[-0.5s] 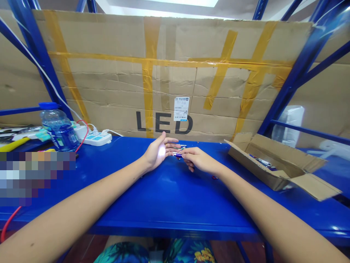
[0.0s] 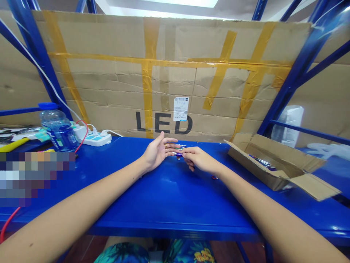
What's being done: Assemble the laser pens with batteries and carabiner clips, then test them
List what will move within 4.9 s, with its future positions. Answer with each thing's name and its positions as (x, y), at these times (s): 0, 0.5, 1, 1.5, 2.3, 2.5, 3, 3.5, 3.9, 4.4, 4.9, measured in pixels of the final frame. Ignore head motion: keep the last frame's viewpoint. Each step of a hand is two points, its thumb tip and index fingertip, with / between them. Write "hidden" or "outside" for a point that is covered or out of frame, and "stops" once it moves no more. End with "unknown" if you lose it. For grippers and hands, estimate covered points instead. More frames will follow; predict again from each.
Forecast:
blue laser pen: (179, 154) (181, 153) (181, 154) (181, 153) (181, 152) (181, 151) (180, 143) (174, 141) stops
left hand: (164, 130)/(178, 141) (163, 130)/(178, 141) (163, 130)/(178, 141) (163, 129)/(178, 141) (180, 153)/(180, 151) (178, 152)/(178, 150) (174, 142)/(174, 143) (171, 140)/(172, 141) (169, 143)/(171, 143) stops
right hand: (182, 155)/(185, 160) (185, 153)/(186, 159) (185, 153)/(186, 160) (185, 153)/(186, 159) (185, 158)/(181, 151) (186, 156)/(184, 149) (187, 143)/(186, 143) (184, 140)/(178, 140) (185, 143)/(177, 143) stops

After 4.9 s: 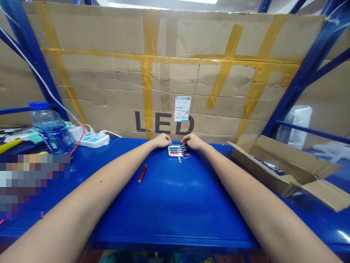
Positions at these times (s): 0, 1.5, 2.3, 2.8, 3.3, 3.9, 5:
red laser pen: (143, 174) (143, 174) (197, 164) (194, 152) (193, 154) (186, 155) hidden
left hand: (171, 144)/(172, 145) (152, 164)/(151, 162) (177, 174)/(174, 175) (183, 160)/(182, 162) (182, 162)/(182, 164) (174, 164)/(178, 166) (183, 162)/(188, 163)
right hand: (189, 144)/(181, 144) (174, 162)/(166, 164) (201, 174)/(198, 166) (193, 159)/(191, 155) (193, 162)/(191, 159) (184, 160)/(184, 162) (184, 167)/(178, 166)

